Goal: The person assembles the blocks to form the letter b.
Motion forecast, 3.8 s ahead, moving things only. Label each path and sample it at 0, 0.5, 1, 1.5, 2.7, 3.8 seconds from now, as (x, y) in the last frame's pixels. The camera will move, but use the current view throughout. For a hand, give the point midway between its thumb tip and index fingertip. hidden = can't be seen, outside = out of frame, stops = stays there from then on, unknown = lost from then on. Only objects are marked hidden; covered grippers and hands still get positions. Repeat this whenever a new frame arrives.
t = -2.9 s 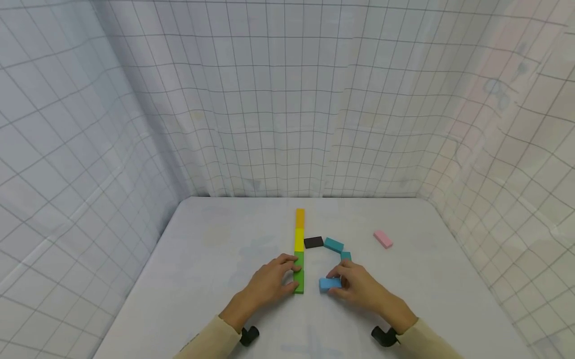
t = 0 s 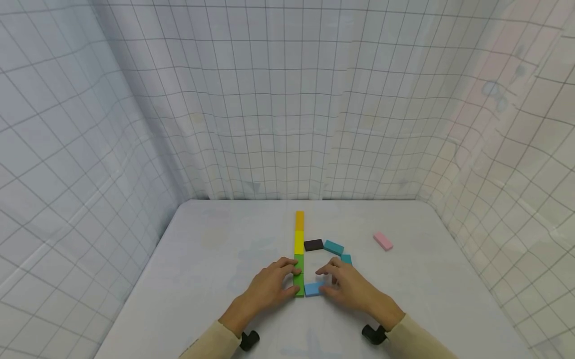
right hand: (309, 282) (320, 270) (335, 258) (351, 249) (372, 241) (370, 241)

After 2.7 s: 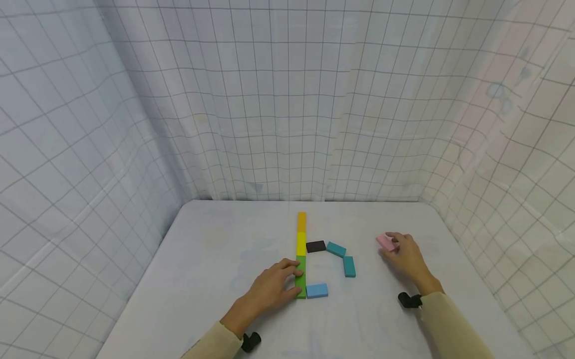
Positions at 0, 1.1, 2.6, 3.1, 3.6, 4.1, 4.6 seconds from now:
pink block: (385, 242) (385, 243) (386, 246) (385, 250) (378, 254) (371, 259) (364, 266)
right hand: (374, 243) (373, 243) (375, 246) (374, 250) (368, 254) (359, 260) (351, 267)

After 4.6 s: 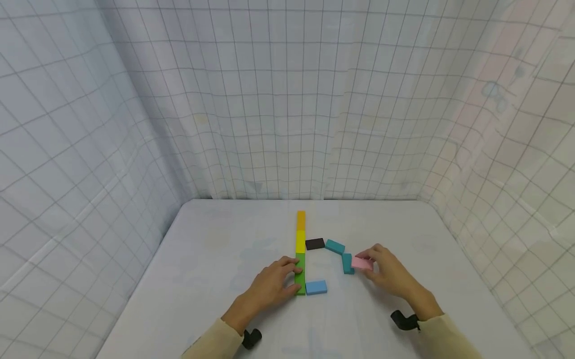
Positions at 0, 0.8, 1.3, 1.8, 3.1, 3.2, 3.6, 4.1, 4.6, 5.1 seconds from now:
pink block: (362, 263) (349, 274) (343, 280) (339, 281) stops
right hand: (350, 264) (338, 276) (332, 281) (328, 281) (325, 277) (329, 272) (337, 266) (337, 266) (336, 266) (334, 254)

